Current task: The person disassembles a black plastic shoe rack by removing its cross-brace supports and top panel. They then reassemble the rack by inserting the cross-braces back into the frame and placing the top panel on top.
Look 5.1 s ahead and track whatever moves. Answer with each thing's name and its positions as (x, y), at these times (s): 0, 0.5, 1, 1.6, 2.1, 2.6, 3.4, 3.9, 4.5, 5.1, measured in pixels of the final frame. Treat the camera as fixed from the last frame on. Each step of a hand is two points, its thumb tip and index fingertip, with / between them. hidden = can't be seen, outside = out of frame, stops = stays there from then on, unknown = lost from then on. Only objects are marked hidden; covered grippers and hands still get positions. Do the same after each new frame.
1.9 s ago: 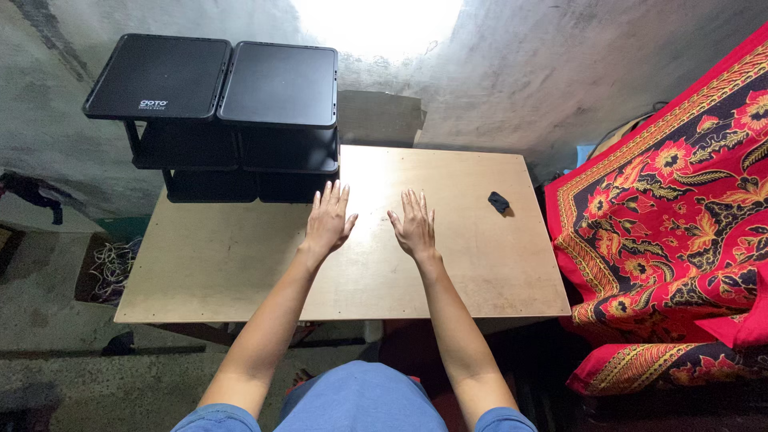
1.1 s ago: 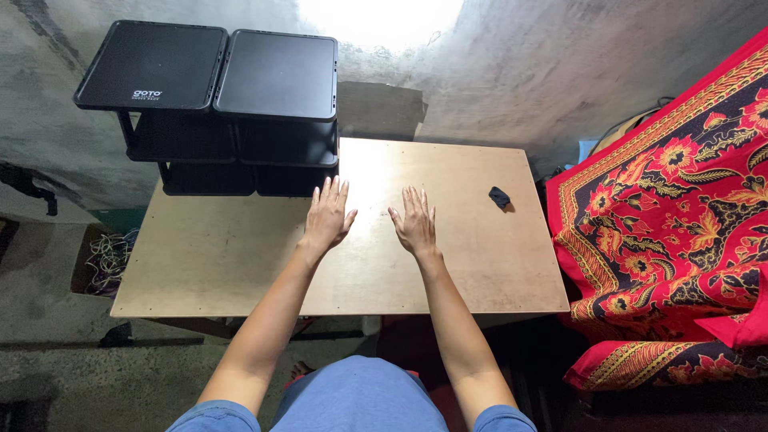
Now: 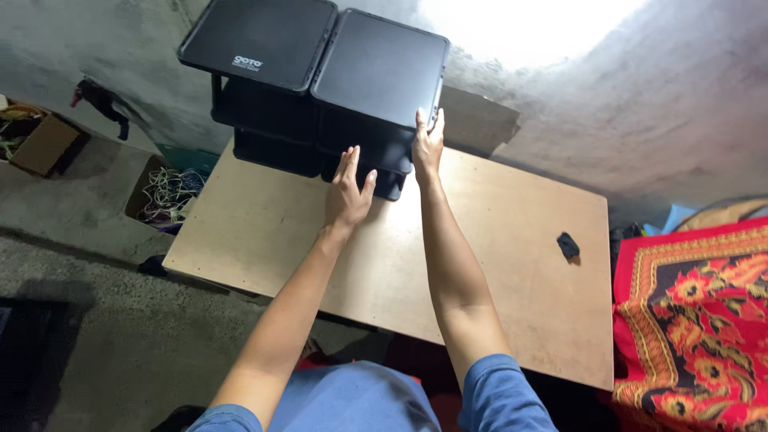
black plastic shoe rack frame: (370, 130) (382, 137) (431, 172) (460, 170) (467, 182) (461, 184) (482, 182) (480, 175) (472, 182) (472, 184)
black square top panel: (382, 68) (391, 86) (479, 135) (538, 192) (545, 204) (538, 218) (554, 221) (550, 217) (541, 222) (543, 225)
left hand: (373, 172)/(355, 147) (339, 112)/(345, 114) (425, 152)/(420, 145) (511, 220)/(485, 182) (506, 241)/(482, 209) (500, 258)/(488, 223) (493, 219)/(536, 194) (508, 209)/(541, 193) (498, 221)/(534, 189) (500, 211)/(521, 198)
right hand: (420, 113)/(441, 108) (431, 150)/(450, 133) (502, 221)/(512, 202) (507, 242)/(499, 232) (529, 218)/(530, 208) (509, 219)/(525, 198) (498, 245)/(546, 215) (511, 242)/(542, 221) (518, 221)/(545, 207) (529, 225)/(544, 206)

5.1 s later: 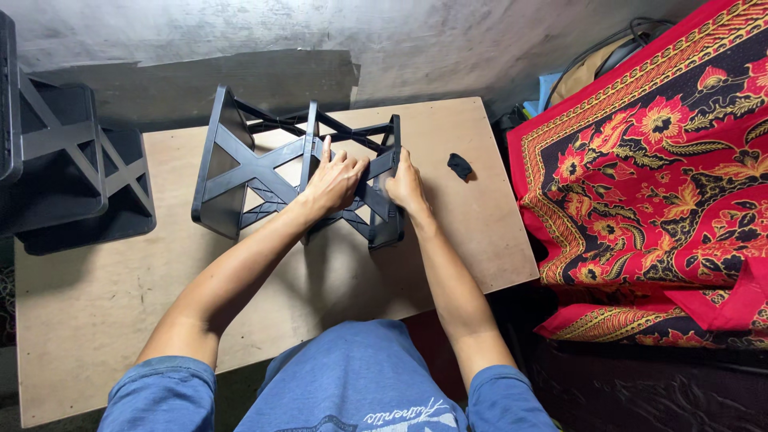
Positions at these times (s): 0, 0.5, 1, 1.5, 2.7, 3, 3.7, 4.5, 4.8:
black plastic shoe rack frame: (300, 172) (300, 173) (298, 171) (293, 168) (298, 184) (300, 185) (292, 182) (272, 182) (273, 181)
black square top panel: (388, 182) (388, 186) (385, 184) (383, 181) (385, 188) (386, 188) (388, 176) (354, 153) (354, 155)
black X-shaped cross-brace: (346, 215) (347, 217) (345, 216) (339, 213) (341, 222) (338, 218) (324, 184) (306, 141) (306, 144)
left hand: (348, 181)/(362, 158) (352, 187)/(371, 152) (351, 181)/(368, 150) (347, 178)/(363, 148) (351, 211)/(364, 154) (338, 140)/(296, 97) (306, 155)/(294, 150) (294, 215)/(278, 199) (299, 225)/(280, 207)
right hand: (391, 176)/(398, 148) (390, 137)/(395, 123) (383, 137)/(391, 128) (388, 179)/(396, 146) (383, 165)/(387, 149) (380, 128)/(398, 121) (386, 140)/(386, 123) (369, 187)/(368, 189) (367, 198)/(370, 197)

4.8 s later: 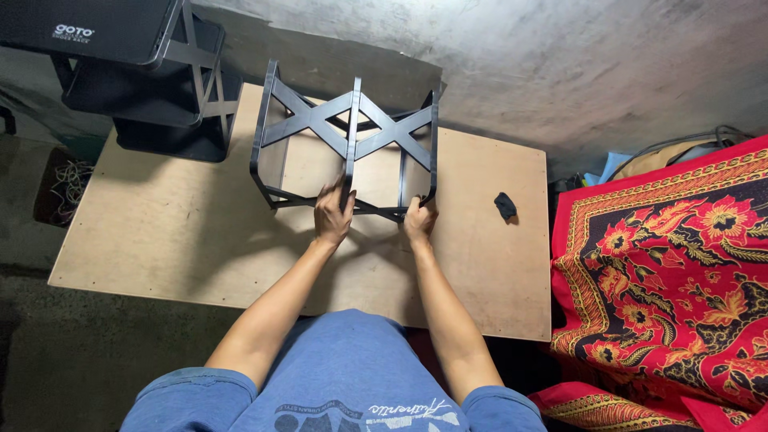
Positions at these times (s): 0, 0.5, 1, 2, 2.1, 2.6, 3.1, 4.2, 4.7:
left hand: (354, 194)/(344, 171) (374, 154)/(349, 113) (404, 137)/(425, 98) (403, 130)/(418, 106) (401, 130)/(416, 109) (398, 133)/(416, 109) stops
right hand: (417, 196)/(419, 197) (409, 160)/(454, 132) (424, 171)/(445, 139) (428, 137)/(442, 112) (433, 135)/(435, 119) (431, 136)/(424, 123) (431, 139)/(424, 125) (431, 142)/(427, 124) (426, 136)/(428, 118)

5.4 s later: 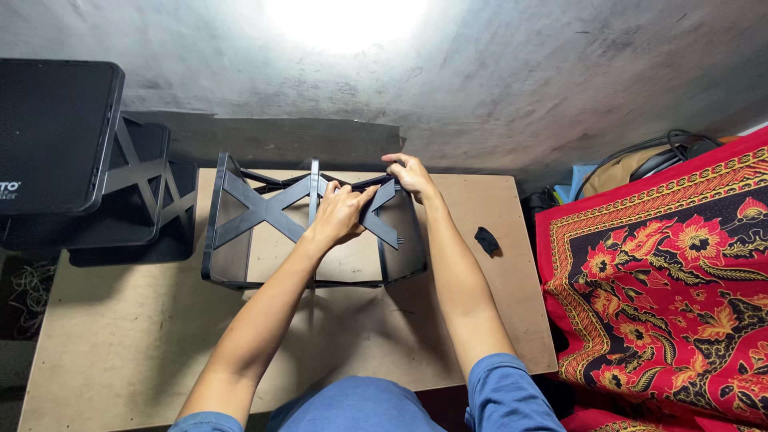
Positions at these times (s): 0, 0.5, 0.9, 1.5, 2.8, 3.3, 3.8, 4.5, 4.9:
black plastic shoe rack frame: (312, 223) (307, 221) (307, 222) (312, 226) (300, 207) (302, 199) (293, 204) stops
black square top panel: (402, 226) (394, 222) (393, 229) (397, 235) (378, 214) (383, 206) (377, 210) (380, 207) (383, 207)
left hand: (363, 220)/(376, 184) (359, 219)/(373, 181) (367, 218)/(346, 158) (322, 189)/(307, 163) (313, 253)/(280, 230) (351, 216)/(354, 172) (343, 181)/(358, 156) (344, 178)/(357, 151) (346, 177)/(357, 159)
right hand: (389, 166)/(382, 159) (392, 139)/(381, 154) (392, 164)/(387, 172) (398, 187)/(396, 192) (371, 255)/(394, 230) (370, 210)/(385, 179) (377, 210)/(381, 196) (373, 176)/(393, 150) (386, 173)/(391, 149)

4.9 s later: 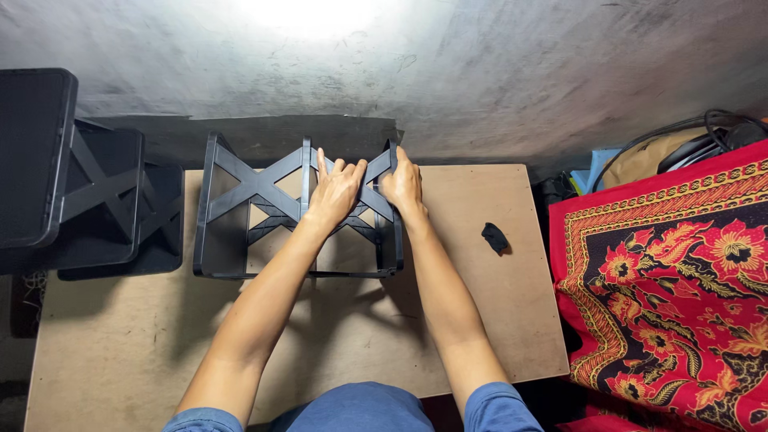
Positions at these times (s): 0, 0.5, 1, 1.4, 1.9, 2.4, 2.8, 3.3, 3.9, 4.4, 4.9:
black plastic shoe rack frame: (300, 208) (292, 206) (284, 200) stops
black square top panel: (392, 209) (404, 210) (429, 240) (434, 223) (457, 227) (488, 211) (489, 196) (489, 196) (473, 210) (496, 221) (496, 221)
small black cloth: (494, 238) (494, 238) (494, 238) (494, 238) (494, 238) (494, 238) (508, 229) (542, 230) (557, 247) stops
left hand: (351, 180)/(362, 160) (355, 182)/(365, 160) (393, 228)/(378, 172) (426, 208)/(431, 224) (433, 217)/(438, 223) (463, 218)/(463, 218) (461, 216)/(459, 205) (448, 211)/(454, 204) (439, 219)/(426, 205) (475, 217)/(459, 185) (350, 233)/(327, 194)
right hand: (395, 172)/(400, 145) (405, 175)/(404, 148) (446, 206)/(463, 182) (435, 266)/(443, 245) (493, 269)/(511, 252) (520, 239)/(526, 230) (506, 239)/(507, 224) (532, 232)/(534, 225) (508, 242)/(518, 232) (498, 224)/(506, 206) (388, 222)/(392, 186)

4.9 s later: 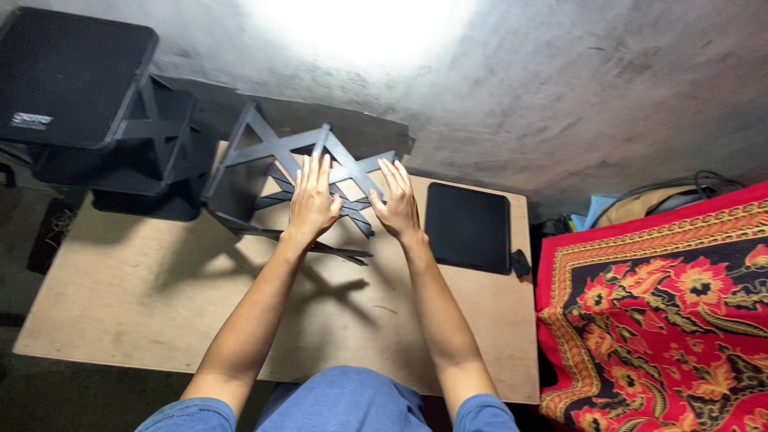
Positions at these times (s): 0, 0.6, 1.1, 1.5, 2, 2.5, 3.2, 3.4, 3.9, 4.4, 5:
black plastic shoe rack frame: (294, 180) (290, 198) (281, 208) (268, 207) (281, 196) (281, 196) (281, 196) (281, 196) (281, 196) (272, 201) (275, 206)
black X-shaped cross-brace: (356, 169) (359, 190) (373, 200) (369, 209) (385, 219) (449, 256) (461, 295) (460, 296) (467, 310) stops
left hand: (336, 196)/(324, 157) (310, 222)/(305, 181) (306, 233)/(306, 191) (318, 238)/(307, 185) (363, 236)/(364, 214) (427, 273)/(431, 254) (437, 300)/(442, 284) (443, 305)/(443, 277) (382, 252)/(374, 219) (312, 250)/(294, 214) (282, 259)/(287, 228)
right hand: (370, 192)/(380, 161) (354, 205)/(354, 169) (377, 207)/(360, 175) (370, 221)/(366, 181) (380, 232)/(395, 190) (452, 279)/(464, 260) (463, 313)/(475, 298) (464, 304)/(477, 288) (385, 269)/(390, 244) (302, 281)/(303, 271) (312, 266)/(316, 255)

